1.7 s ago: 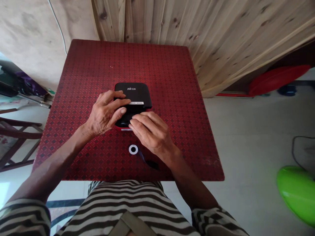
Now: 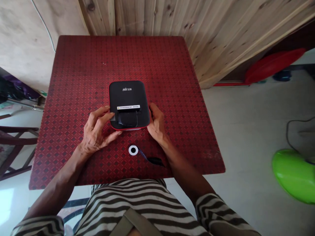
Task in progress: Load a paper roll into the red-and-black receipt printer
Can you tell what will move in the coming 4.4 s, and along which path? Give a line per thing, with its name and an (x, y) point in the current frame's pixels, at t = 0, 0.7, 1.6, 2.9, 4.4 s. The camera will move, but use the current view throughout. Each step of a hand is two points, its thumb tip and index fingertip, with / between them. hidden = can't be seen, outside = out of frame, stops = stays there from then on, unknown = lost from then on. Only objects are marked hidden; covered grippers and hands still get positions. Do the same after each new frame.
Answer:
black paper roll with white core: (133, 150) (133, 150) (133, 150) (133, 150) (127, 103)
black paper roll with white core: hidden hidden (127, 110) (162, 106) hidden
right hand: (146, 108)/(141, 111) (147, 108)/(142, 113) (130, 106)/(128, 105) (161, 113)/(165, 103) (133, 103)/(127, 102)

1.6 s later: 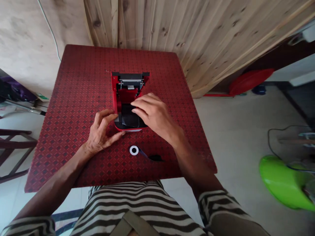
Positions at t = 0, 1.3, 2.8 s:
black paper roll with white core: (134, 151) (134, 151) (130, 106)
black paper roll with white core: (129, 112) (160, 110) hidden
right hand: (133, 108)/(130, 108) (160, 117)/(163, 108) (135, 106)/(128, 106)

